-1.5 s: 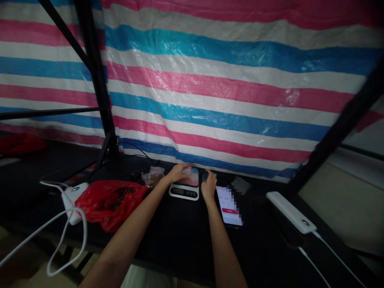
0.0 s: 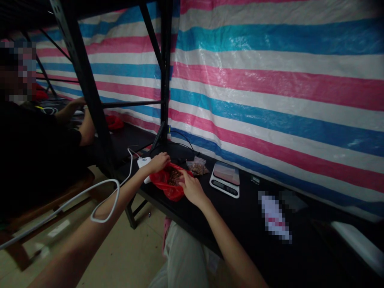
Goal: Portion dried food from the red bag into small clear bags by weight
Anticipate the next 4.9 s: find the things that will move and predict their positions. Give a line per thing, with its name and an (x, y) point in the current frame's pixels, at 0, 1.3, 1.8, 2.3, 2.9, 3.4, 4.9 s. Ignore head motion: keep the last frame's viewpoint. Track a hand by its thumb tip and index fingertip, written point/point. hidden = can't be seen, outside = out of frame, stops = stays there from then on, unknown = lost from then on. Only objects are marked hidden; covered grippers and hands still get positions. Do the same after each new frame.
red plastic bag of dried food: (170, 181) (174, 180) (174, 181) (173, 187) (174, 187) (175, 182) (180, 178)
small clear scoop cup: hidden hidden hidden hidden (177, 186) (183, 180) (187, 175)
left hand: (170, 160)/(170, 162) (168, 162)/(170, 161) (171, 160)/(172, 162) (169, 173)/(162, 178) (163, 170)/(167, 169) unknown
right hand: (182, 183)/(179, 171) (188, 181)/(182, 176) (184, 183)/(175, 180) (186, 181)/(183, 181) (184, 187)/(176, 181) (180, 186)/(179, 173) (187, 183)/(183, 170)

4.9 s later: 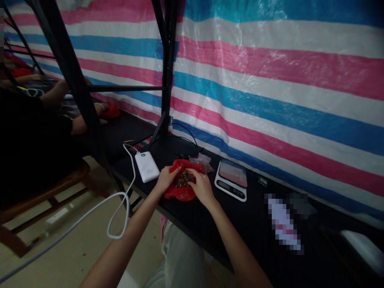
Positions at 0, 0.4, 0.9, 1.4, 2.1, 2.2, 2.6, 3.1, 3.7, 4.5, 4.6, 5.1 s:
red plastic bag of dried food: (182, 182) (181, 180) (174, 178) (171, 176) stops
small clear scoop cup: (190, 177) (188, 176) (186, 172) (236, 166) (264, 177) (263, 176) (254, 174) (251, 173) (255, 175) (252, 177) (251, 175) (244, 165)
small clear zip bag: (232, 172) (232, 172) (232, 172) (232, 172) (239, 174) (239, 175) (234, 166) (237, 174) (240, 178) (238, 172) (237, 173) (230, 164)
left hand: (181, 169)/(180, 175) (182, 165)/(176, 175) (174, 164)/(171, 169) unknown
right hand: (189, 185)/(186, 171) (189, 182)/(185, 169) (186, 178)/(189, 169) (232, 171)/(238, 162) (260, 178)/(269, 174) (258, 177)/(267, 173) (250, 176)/(257, 171) (248, 176)/(254, 171) (251, 177)/(257, 172) (247, 177)/(251, 172) (248, 176)/(250, 171) (241, 168)/(238, 161)

